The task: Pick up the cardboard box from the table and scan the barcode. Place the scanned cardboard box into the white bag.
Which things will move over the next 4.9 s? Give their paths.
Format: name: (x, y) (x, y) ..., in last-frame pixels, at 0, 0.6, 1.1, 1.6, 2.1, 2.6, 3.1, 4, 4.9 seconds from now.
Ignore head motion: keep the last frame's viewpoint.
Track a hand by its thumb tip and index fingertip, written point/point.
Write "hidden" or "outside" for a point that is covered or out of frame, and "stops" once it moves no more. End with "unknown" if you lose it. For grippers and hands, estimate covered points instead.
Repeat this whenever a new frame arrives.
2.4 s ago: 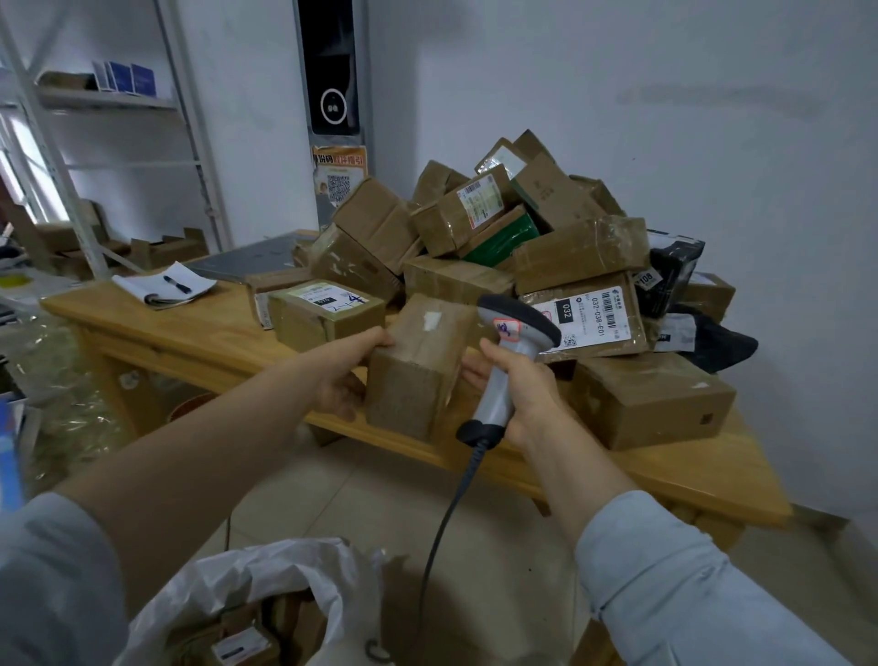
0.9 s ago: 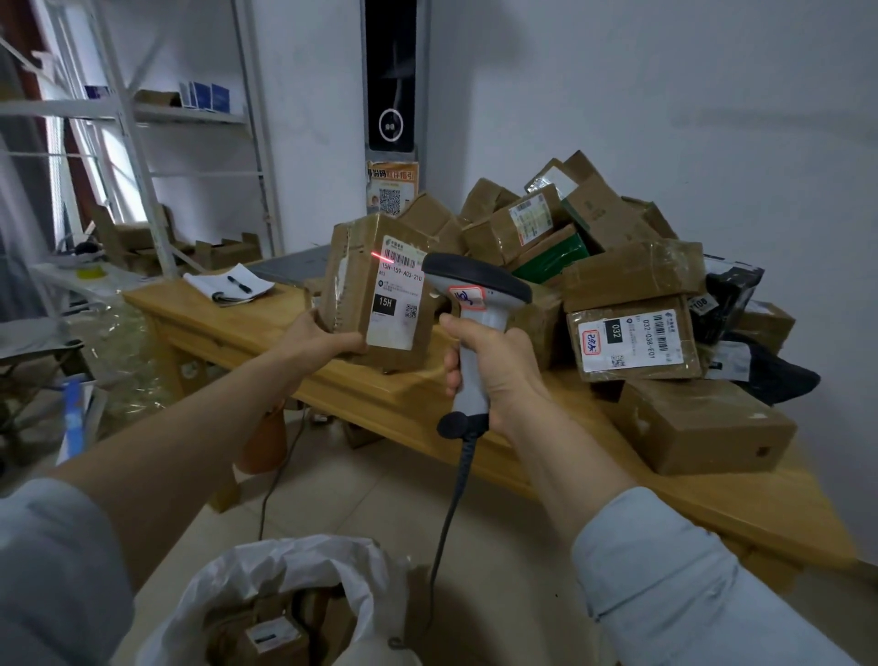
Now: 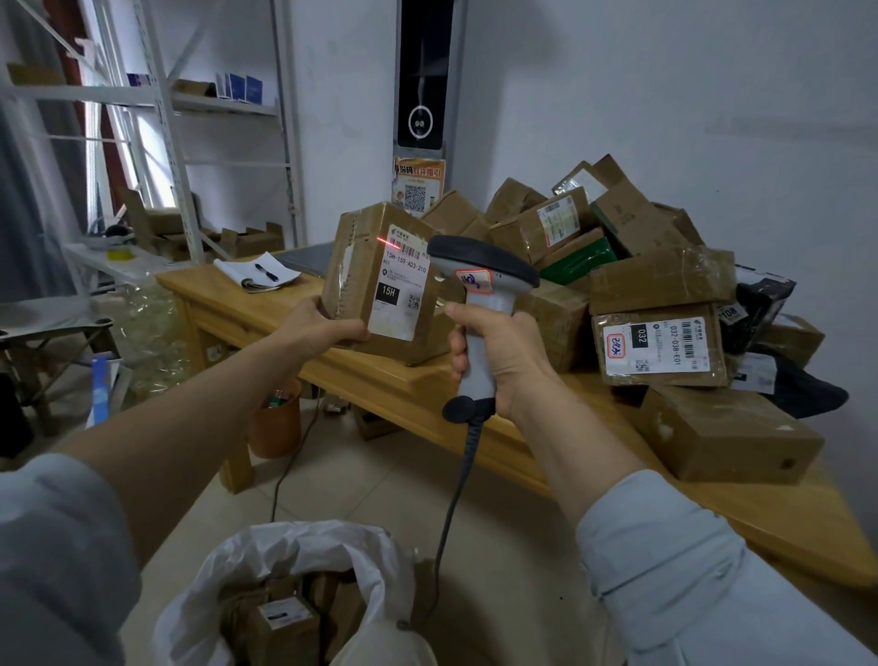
gray barcode scanner: (481, 313) (445, 319) (365, 432) (353, 478) (368, 486) (405, 463) (595, 403) (787, 369) (658, 381)
cardboard box with white 15H label: (388, 283) (346, 292) (249, 476) (287, 580) (295, 579) (309, 583) stops
flat cardboard box with red-bordered sticker: (661, 279) (661, 279) (661, 279) (661, 279) (661, 279) (661, 279) (661, 279) (665, 275) (510, 366)
left hand: (370, 336)/(341, 304) (342, 343)/(310, 318) (245, 471)/(228, 496) (283, 553)/(262, 577) (295, 569)/(291, 570) (355, 472)/(338, 429) (537, 390)/(529, 353) (721, 308)/(703, 222) (508, 412)/(506, 338)
right hand: (442, 309)/(454, 321) (407, 312)/(418, 324) (330, 424)/(339, 438) (326, 471)/(331, 483) (341, 479)/(348, 489) (372, 456)/(380, 463) (549, 403)/(557, 406) (741, 355)/(740, 354) (615, 370)/(615, 374)

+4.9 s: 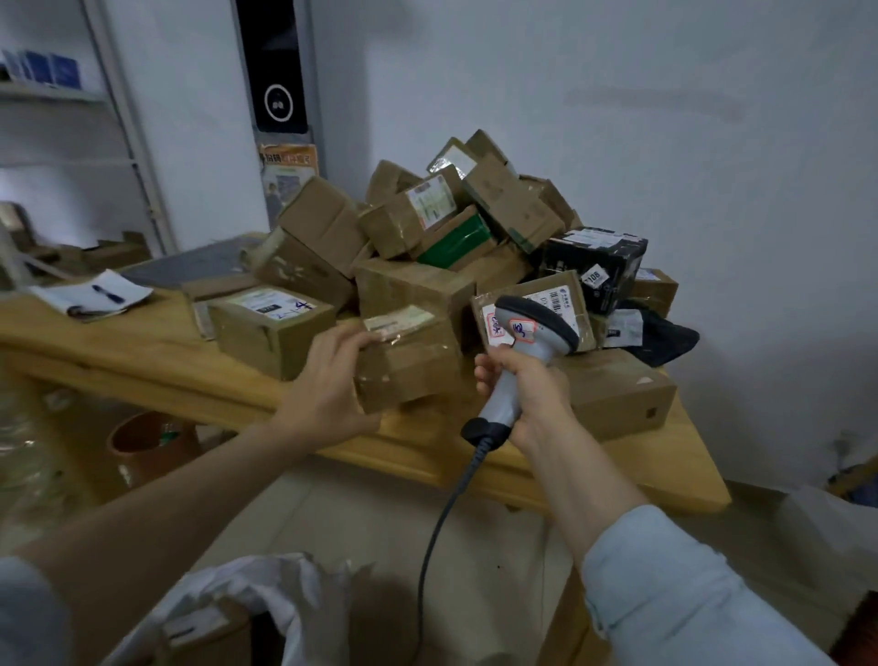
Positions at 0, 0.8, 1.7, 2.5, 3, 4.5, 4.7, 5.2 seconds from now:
gray barcode scanner: (521, 360) (468, 391) (386, 355) (374, 356) (352, 358) (196, 585) (240, 566) (269, 570)
white bag: (247, 614) (247, 614) (247, 614) (247, 614) (247, 614) (247, 614) outside (124, 662)
flat cardboard box with red-bordered sticker: (406, 358) (388, 388) (310, 328) (297, 328) (271, 333) (50, 664) (58, 641) (58, 641)
left hand: (382, 418)/(371, 338) (374, 386)/(367, 411) (294, 370)/(243, 362) (285, 370)/(233, 363) (261, 375)/(216, 366) outside outside outside
right hand: (480, 355)/(481, 359) (433, 383)/(443, 381) (345, 360)/(359, 371) (332, 359)/(345, 372) (308, 361)/(324, 373) (173, 615)/(190, 599) (222, 592)/(236, 579) (251, 596)/(257, 588)

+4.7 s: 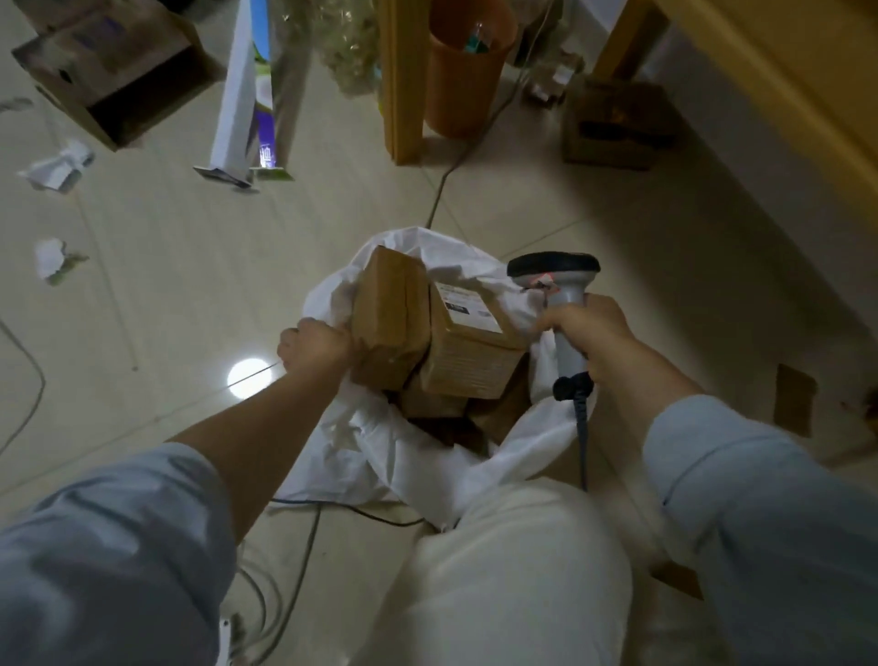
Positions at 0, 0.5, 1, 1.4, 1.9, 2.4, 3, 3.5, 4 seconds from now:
gray barcode scanner: (564, 310) (579, 333) (614, 285) (576, 317) (566, 258) (559, 318) (541, 331) (544, 348) (524, 342)
white bag: (412, 384) (463, 373) (527, 405) (429, 421) (395, 410) (392, 409) (405, 406) (384, 387) (378, 386)
left hand: (332, 322)/(314, 335) (329, 359)/(323, 357) (302, 261)/(297, 277) (266, 343)/(258, 361) (230, 274)/(232, 295) (271, 378)/(256, 392) (336, 381)/(310, 404) (288, 315)/(267, 334) (307, 303)/(276, 309)
right hand: (532, 326)/(546, 317) (550, 347)/(550, 337) (593, 307)/(602, 304) (559, 347)/(570, 337) (546, 299)/(560, 287) (531, 343)/(556, 339) (513, 356)/(536, 352) (509, 345)/(527, 356) (517, 371)/(528, 359)

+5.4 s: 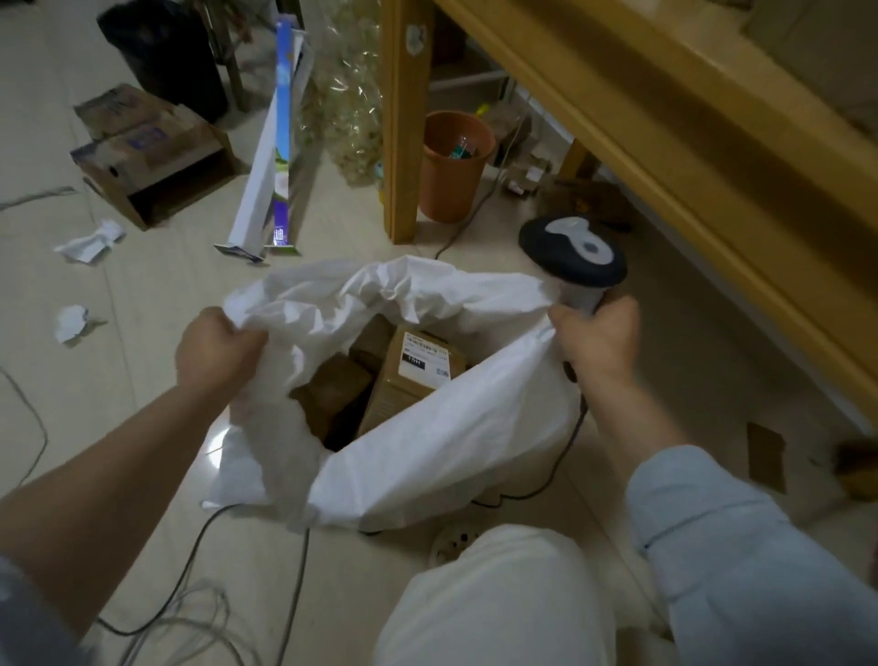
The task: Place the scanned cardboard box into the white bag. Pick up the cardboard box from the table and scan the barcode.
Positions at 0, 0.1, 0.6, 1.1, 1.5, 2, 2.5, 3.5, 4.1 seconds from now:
gray barcode scanner: (576, 272) (561, 294) (570, 357) (675, 387) outside outside outside hidden hidden
white bag: (391, 391) (385, 397) (394, 437) (439, 401) stops
cardboard box marked 2-1-4: (823, 48) (823, 48) (823, 48) (823, 48) (823, 48) (807, 61) (809, 96) (611, 81) (574, 87)
left hand: (255, 328)/(235, 336) (226, 350)/(207, 361) (313, 382)/(262, 361) (480, 325)/(469, 254) outside/(865, 10) outside outside (762, 129)/outside (668, 139)/(522, 13)
right hand: (553, 306)/(568, 293) (553, 329)/(560, 321) (546, 379)/(564, 375) (621, 363)/(632, 383) outside outside outside unknown

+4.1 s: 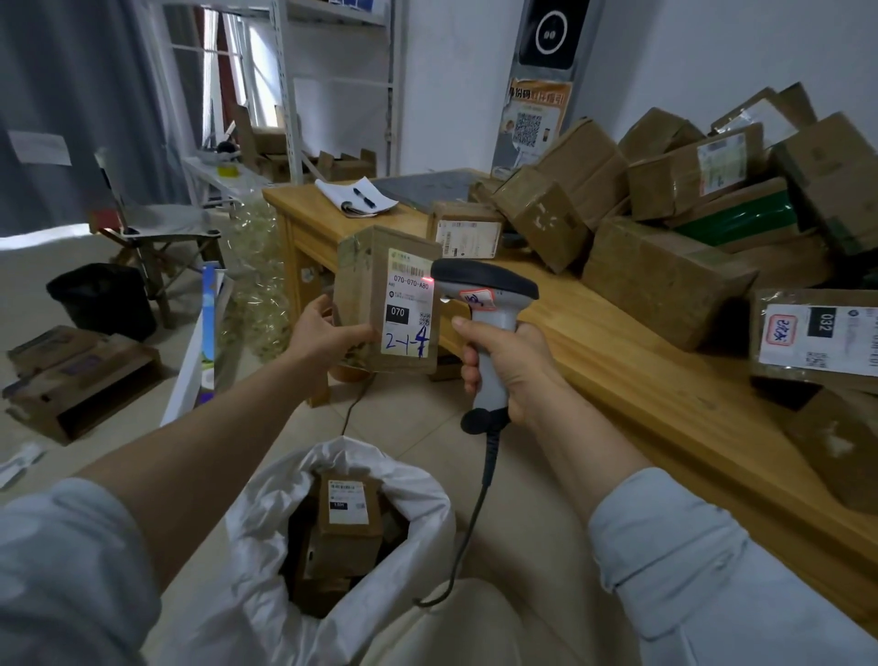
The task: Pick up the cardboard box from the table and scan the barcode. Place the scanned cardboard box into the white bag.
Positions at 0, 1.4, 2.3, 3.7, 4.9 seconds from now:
gray barcode scanner: (488, 330) (411, 431) (356, 451) (313, 500) (576, 247)
white bag: (336, 549) (305, 577) (297, 570) (312, 550) (334, 492)
cardboard box marked 2-1-4: (388, 301) (349, 440) (310, 493) (270, 504) hidden
left hand: (381, 335)/(334, 299) (271, 453)/(263, 473) (207, 502)/(198, 520) (238, 494)/(206, 485) (469, 248)/(449, 222)
right hand: (451, 321)/(465, 336) (375, 429)/(392, 434) (326, 466)/(344, 460) (290, 506)/(291, 515) (542, 247)/(548, 249)

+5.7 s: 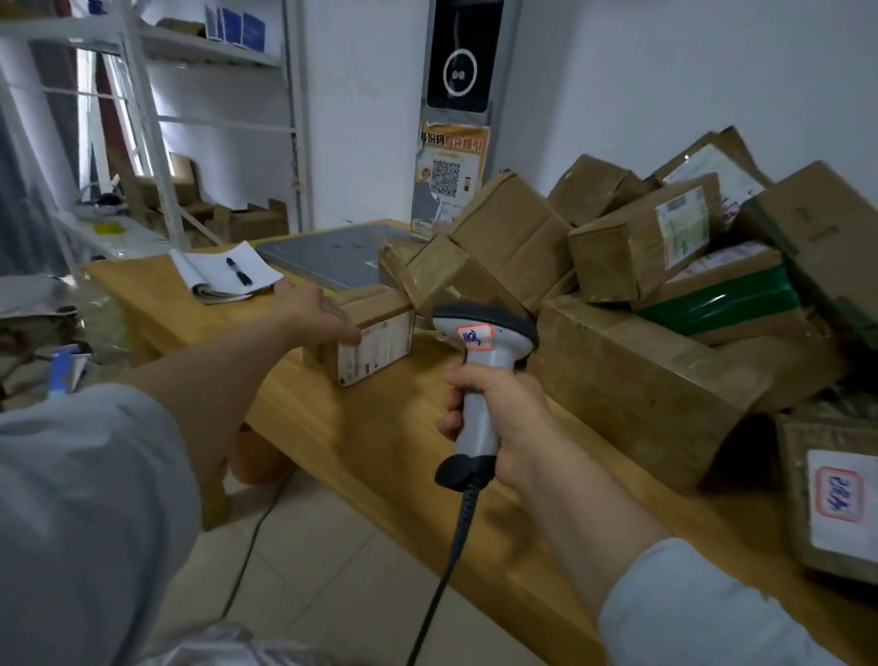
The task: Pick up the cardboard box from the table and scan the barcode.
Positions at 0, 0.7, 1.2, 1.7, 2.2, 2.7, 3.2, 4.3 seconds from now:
gray barcode scanner: (480, 378) (548, 588) outside outside outside outside outside outside
small cardboard box with white label: (364, 334) (345, 436) (314, 500) (218, 560) (196, 570) (172, 576) (126, 616) outside
left hand: (364, 335)/(321, 305) (333, 413)/(279, 414) (326, 408)/(255, 398) (286, 444)/(219, 389) (275, 455)/(210, 404) (246, 453)/(178, 406) (180, 512)/(131, 444) outside/(164, 652)
right hand: (439, 383)/(450, 383) (477, 575)/(490, 591) outside outside outside outside outside outside

